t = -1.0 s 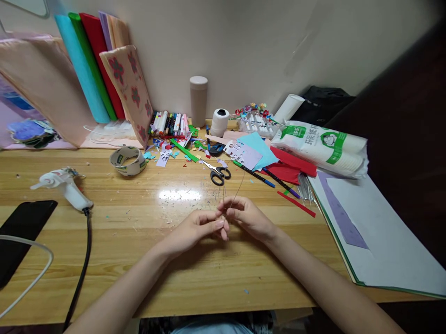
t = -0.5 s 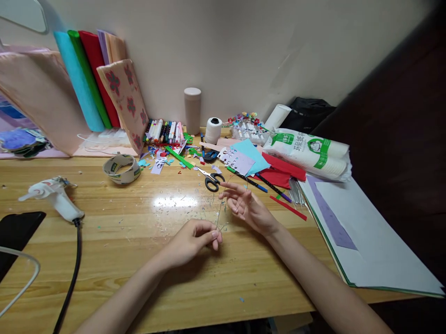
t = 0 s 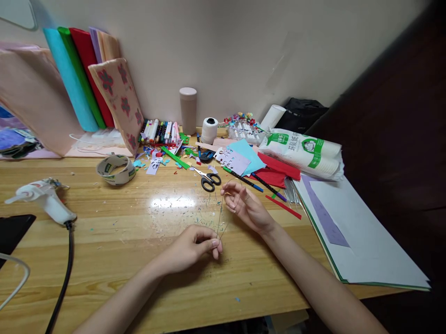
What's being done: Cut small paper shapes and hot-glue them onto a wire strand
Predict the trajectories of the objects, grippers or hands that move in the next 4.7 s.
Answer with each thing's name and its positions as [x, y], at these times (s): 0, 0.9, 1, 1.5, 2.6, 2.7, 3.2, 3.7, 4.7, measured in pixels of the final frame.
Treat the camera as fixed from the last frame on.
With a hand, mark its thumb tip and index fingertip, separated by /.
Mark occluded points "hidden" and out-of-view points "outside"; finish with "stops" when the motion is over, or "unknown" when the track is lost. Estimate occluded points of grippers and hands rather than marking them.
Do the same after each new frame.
thin bent metal wire: [220, 214] [224, 217] [224, 217] [220, 217] [217, 238] [217, 239] [213, 239] [209, 232] [212, 227]
left hand: [223, 241]/[220, 259] [224, 247]/[223, 263] [224, 248]/[224, 263] [223, 234]/[225, 236] [217, 223]/[212, 222] [215, 223]/[211, 224] [210, 223]/[213, 221] [208, 221]/[209, 215] [206, 223]/[210, 225]
right hand: [242, 186]/[225, 187] [242, 184]/[231, 187] [242, 184]/[232, 188] [230, 192]/[216, 193] [211, 210]/[211, 214] [210, 211]/[210, 215] [212, 212]/[210, 212] [213, 213]/[210, 215] [214, 219]/[211, 223]

